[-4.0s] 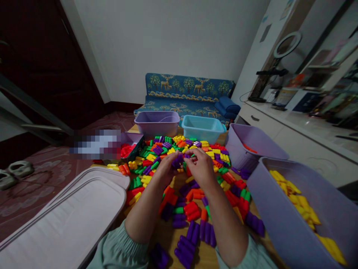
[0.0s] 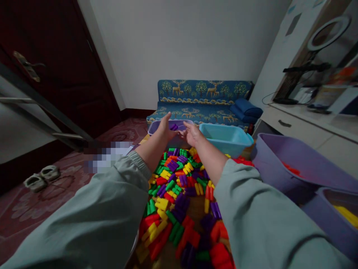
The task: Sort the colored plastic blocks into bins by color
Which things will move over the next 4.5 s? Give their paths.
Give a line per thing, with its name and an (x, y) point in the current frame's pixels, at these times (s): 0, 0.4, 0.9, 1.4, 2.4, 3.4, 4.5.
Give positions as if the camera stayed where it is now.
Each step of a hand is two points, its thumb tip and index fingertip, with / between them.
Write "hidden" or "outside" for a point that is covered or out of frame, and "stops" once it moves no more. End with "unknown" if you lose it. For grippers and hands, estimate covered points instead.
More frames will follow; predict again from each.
bunch of yellow blocks: hidden hidden hidden hidden (206, 191) (199, 191) hidden
left hand: (170, 112)/(174, 118) (194, 145)/(193, 142) (192, 189)/(190, 175) (196, 197)/(203, 180) (201, 199)/(201, 179) (199, 184)/(196, 172) (198, 180)/(198, 177)
right hand: (183, 120)/(183, 123) (199, 150)/(197, 150) (211, 192)/(211, 178) (208, 196)/(206, 181) (205, 199)/(202, 179) (205, 189)/(204, 178) (208, 207)/(203, 199)

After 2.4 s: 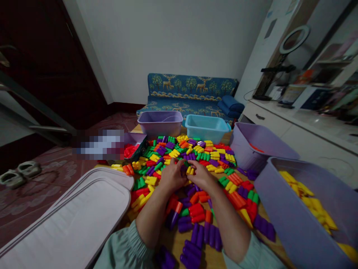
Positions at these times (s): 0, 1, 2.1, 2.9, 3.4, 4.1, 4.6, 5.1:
bunch of yellow blocks: (190, 170) (183, 168) hidden (180, 162) (178, 162) (176, 162) (178, 158) (190, 163)
left hand: (185, 175)/(185, 160) (183, 162)/(181, 154) (182, 159)/(183, 158) (187, 161)/(185, 163) (184, 158)/(182, 161) (174, 153)/(180, 153) (164, 150)/(179, 151) (188, 165)/(186, 149)
right hand: (189, 176)/(186, 161) (188, 166)/(188, 158) (190, 181)/(187, 175) (192, 168)/(193, 163) (214, 166)/(219, 153) (201, 170)/(194, 159) (193, 165)/(192, 154) (188, 166)/(187, 156)

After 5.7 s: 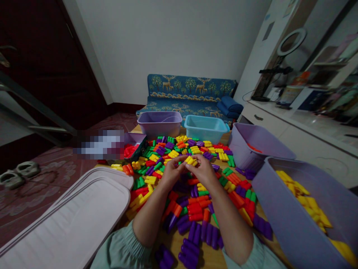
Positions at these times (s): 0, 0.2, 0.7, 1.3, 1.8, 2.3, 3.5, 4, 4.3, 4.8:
bunch of yellow blocks: (191, 161) (190, 159) (190, 158) (190, 157) (188, 158) (189, 157) (281, 149) (312, 180) hidden hidden
left hand: (191, 163)/(189, 158) (189, 162)/(186, 159) (189, 161)/(185, 159) (188, 163)/(184, 158) (183, 158)/(180, 153) (187, 160)/(186, 152) (185, 160)/(184, 155) (185, 160)/(184, 155) (185, 160)/(183, 156) (179, 164)/(180, 159)
right hand: (186, 164)/(189, 158) (185, 163)/(187, 157) (186, 163)/(186, 159) (187, 161)/(188, 158) (187, 164)/(186, 160) (184, 160)/(184, 159) (283, 148)/(274, 145) (312, 172)/(291, 152) (274, 151)/(270, 148) (196, 171)/(194, 165)

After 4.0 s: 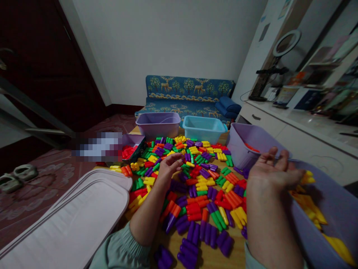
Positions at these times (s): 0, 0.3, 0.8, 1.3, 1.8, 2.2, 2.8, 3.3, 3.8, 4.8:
purple block: hidden hidden hidden hidden hidden (189, 158) (198, 154) hidden hidden hidden
left hand: (183, 160)/(182, 155) (184, 161)/(182, 157) (178, 164)/(179, 160) (177, 172)/(185, 165) (181, 173)/(182, 173) (185, 166)/(185, 163) (185, 161)/(188, 160) (178, 159)/(177, 160) (180, 161)/(179, 160) (181, 157)/(185, 160)
right hand: (306, 170)/(287, 151) (270, 150)/(266, 147) (195, 172)/(193, 165) (189, 176)/(183, 163) (189, 175)/(184, 162) (190, 161)/(188, 155) (198, 155)/(198, 151) (188, 178)/(182, 169) (190, 178)/(184, 165) (182, 169)/(179, 158)

